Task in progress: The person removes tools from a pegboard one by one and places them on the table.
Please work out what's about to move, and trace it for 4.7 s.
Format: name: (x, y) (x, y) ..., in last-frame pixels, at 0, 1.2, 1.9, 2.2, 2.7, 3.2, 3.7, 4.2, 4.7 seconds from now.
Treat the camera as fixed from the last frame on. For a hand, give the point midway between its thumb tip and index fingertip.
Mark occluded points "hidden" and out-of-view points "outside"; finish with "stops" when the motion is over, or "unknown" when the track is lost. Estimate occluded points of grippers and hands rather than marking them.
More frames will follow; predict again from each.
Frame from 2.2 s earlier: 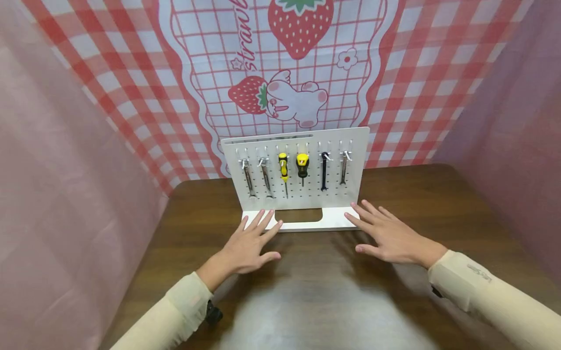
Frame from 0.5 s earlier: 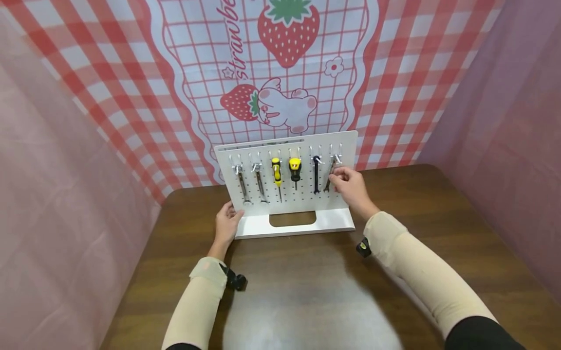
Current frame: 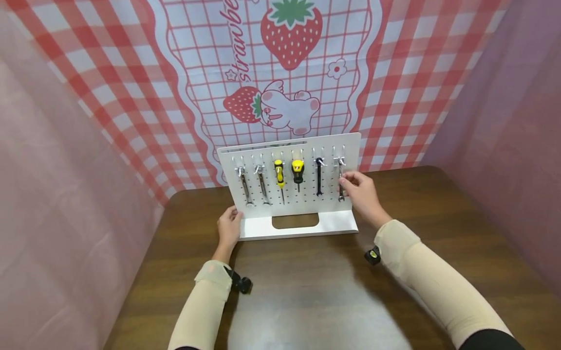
small silver wrench: (341, 182) (356, 186) (371, 194) (369, 201) (365, 209) stops
right hand: (343, 179) (359, 186) (374, 192) (372, 199) (369, 207) (368, 209) (369, 210) (365, 190) (351, 182)

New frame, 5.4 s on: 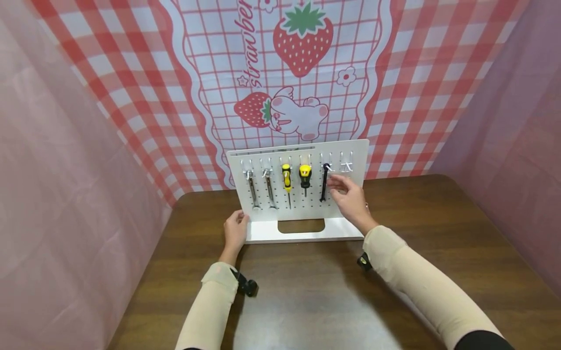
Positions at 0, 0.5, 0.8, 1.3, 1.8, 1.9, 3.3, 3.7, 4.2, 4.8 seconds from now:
purple wrench: (324, 183) (322, 186) (325, 189) (331, 192) (335, 196) (337, 196) (382, 214) stops
right hand: (334, 183) (327, 188) (328, 189) (334, 193) (339, 196) (340, 195) (384, 213) stops

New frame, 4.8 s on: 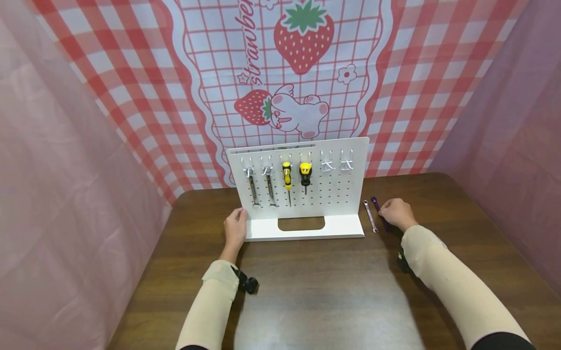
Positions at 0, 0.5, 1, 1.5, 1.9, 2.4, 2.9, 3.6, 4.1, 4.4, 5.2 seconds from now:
stubby yellow-black screwdriver: (305, 174) (305, 174) (305, 174) (305, 174) (305, 174) (305, 175) (305, 177) (314, 183) (332, 194) (348, 198) (390, 200)
right hand: (387, 211) (380, 199) (344, 194) (322, 191) (313, 184) (307, 183) (309, 185) (320, 191) (337, 199) (354, 203) (394, 205)

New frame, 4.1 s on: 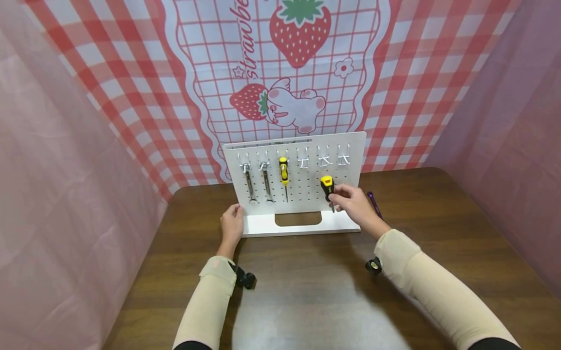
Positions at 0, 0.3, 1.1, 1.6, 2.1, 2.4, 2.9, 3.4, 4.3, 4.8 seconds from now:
stubby yellow-black screwdriver: (329, 190) (346, 194) (387, 195) stops
right hand: (334, 195) (351, 198) (390, 200) (392, 204) (393, 204) (394, 203) (392, 195) (356, 193) (297, 185) (289, 182)

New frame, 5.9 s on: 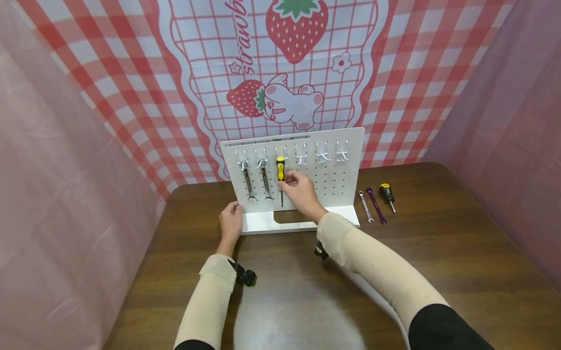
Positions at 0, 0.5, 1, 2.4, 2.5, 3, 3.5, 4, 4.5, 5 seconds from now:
long yellow-black screwdriver: (281, 176) (282, 178) (282, 181) (364, 178) (368, 178) (389, 174) (402, 179) (402, 192) stops
right hand: (285, 182) (287, 184) (286, 188) (366, 182) (370, 183) (392, 178) (405, 183) (407, 196) (406, 198) (405, 187)

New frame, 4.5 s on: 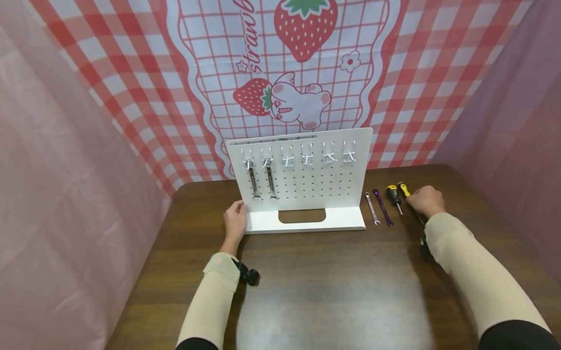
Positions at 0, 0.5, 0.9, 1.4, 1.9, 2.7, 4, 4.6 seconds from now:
large silver wrench: (270, 179) (270, 179) (270, 179) (270, 179) (270, 179) (270, 179) (266, 189) (267, 194)
right hand: (414, 200) (413, 189) (401, 176) (357, 186) (317, 195) (285, 179) (272, 188) (271, 194)

